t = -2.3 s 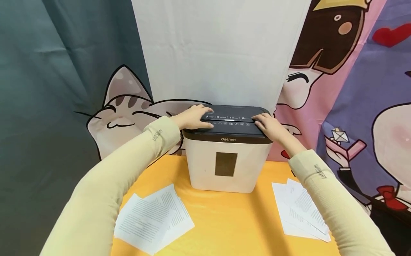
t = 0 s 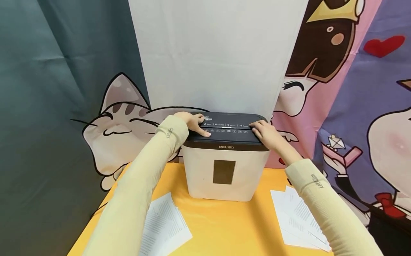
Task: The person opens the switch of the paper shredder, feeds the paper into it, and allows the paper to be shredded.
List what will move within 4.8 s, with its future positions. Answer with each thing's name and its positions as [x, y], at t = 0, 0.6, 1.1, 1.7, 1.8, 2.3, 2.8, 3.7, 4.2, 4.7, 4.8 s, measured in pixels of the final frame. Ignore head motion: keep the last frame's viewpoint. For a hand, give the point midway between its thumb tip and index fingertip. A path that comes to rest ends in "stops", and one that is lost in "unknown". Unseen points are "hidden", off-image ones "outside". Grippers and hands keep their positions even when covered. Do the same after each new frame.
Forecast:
left hand: [207, 126] [208, 125] [208, 125] [207, 124] [207, 124] [206, 123] [207, 123] [195, 132] [191, 156] [182, 172] [180, 175]
right hand: [252, 127] [252, 127] [251, 126] [252, 126] [252, 126] [253, 126] [259, 123] [252, 133] [245, 150] [231, 169] [226, 173]

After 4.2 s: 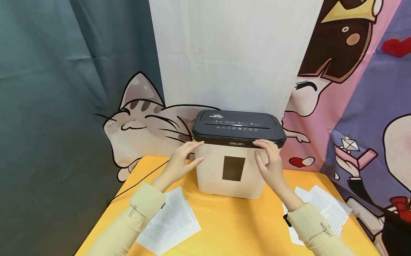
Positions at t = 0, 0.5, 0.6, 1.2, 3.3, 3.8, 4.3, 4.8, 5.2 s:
printed paper sheet: [154, 227] [154, 227] [154, 227] [154, 227] [152, 224] [152, 224] [149, 223] [160, 224] [165, 224]
left hand: [203, 151] [194, 166] [192, 168] [170, 194] [136, 210] [135, 209] [136, 209] [145, 209] [150, 211]
right hand: [256, 147] [241, 165] [236, 169] [205, 198] [176, 236] [178, 235] [176, 232] [176, 231] [181, 228]

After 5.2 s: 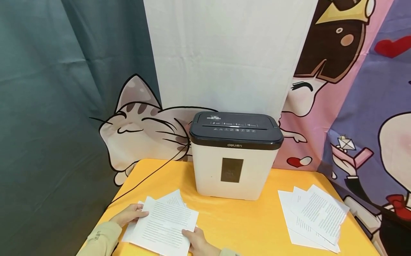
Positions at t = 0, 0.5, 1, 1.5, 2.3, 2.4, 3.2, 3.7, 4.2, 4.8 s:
printed paper sheet: [164, 228] [174, 219] [184, 212] [199, 210] [211, 206] [212, 205] [218, 201] [220, 193] [224, 183] [229, 165]
left hand: [147, 214] [150, 214] [161, 209] [170, 209] [187, 205] [188, 204] [190, 201] [189, 191] [191, 180] [193, 163]
right hand: [180, 231] [191, 219] [202, 213] [217, 208] [232, 204] [234, 203] [244, 204] [249, 197] [255, 186] [265, 169]

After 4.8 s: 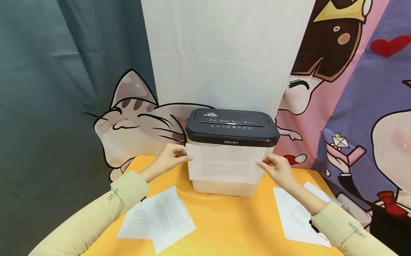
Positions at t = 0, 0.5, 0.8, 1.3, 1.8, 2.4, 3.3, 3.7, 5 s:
printed paper sheet: [225, 163] [230, 144] [232, 126] [235, 106] [236, 107] [234, 108] [233, 117] [231, 120] [230, 124]
left hand: [190, 160] [192, 139] [194, 121] [198, 100] [203, 100] [202, 102] [202, 112] [202, 114] [203, 118]
right hand: [261, 167] [267, 147] [268, 129] [270, 109] [268, 108] [266, 110] [262, 120] [260, 121] [257, 123]

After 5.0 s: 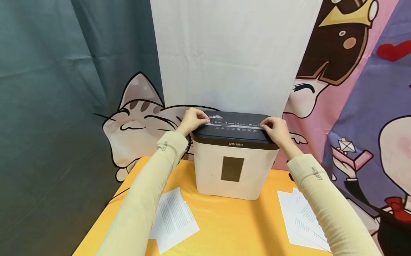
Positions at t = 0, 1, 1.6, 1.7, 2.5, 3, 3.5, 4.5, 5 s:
left hand: [208, 120] [204, 124] [190, 144] [190, 148] [174, 179] [165, 181] [165, 188] [167, 190] [167, 193]
right hand: [261, 125] [258, 126] [255, 141] [254, 146] [242, 174] [224, 200] [207, 228] [195, 239] [195, 238]

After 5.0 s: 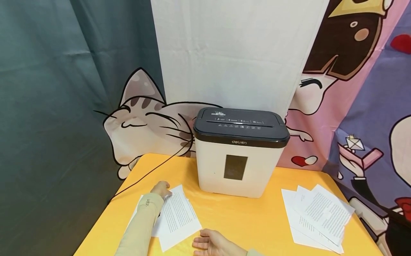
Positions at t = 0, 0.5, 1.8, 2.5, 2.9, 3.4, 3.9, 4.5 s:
printed paper sheet: [176, 216] [177, 217] [177, 215] [187, 213] [191, 214] [199, 213] [208, 212] [213, 206]
left hand: [169, 192] [169, 197] [169, 198] [178, 198] [178, 201] [183, 204] [190, 205] [192, 201]
right hand: [198, 237] [197, 237] [197, 233] [200, 227] [207, 223] [218, 216] [229, 214] [235, 206]

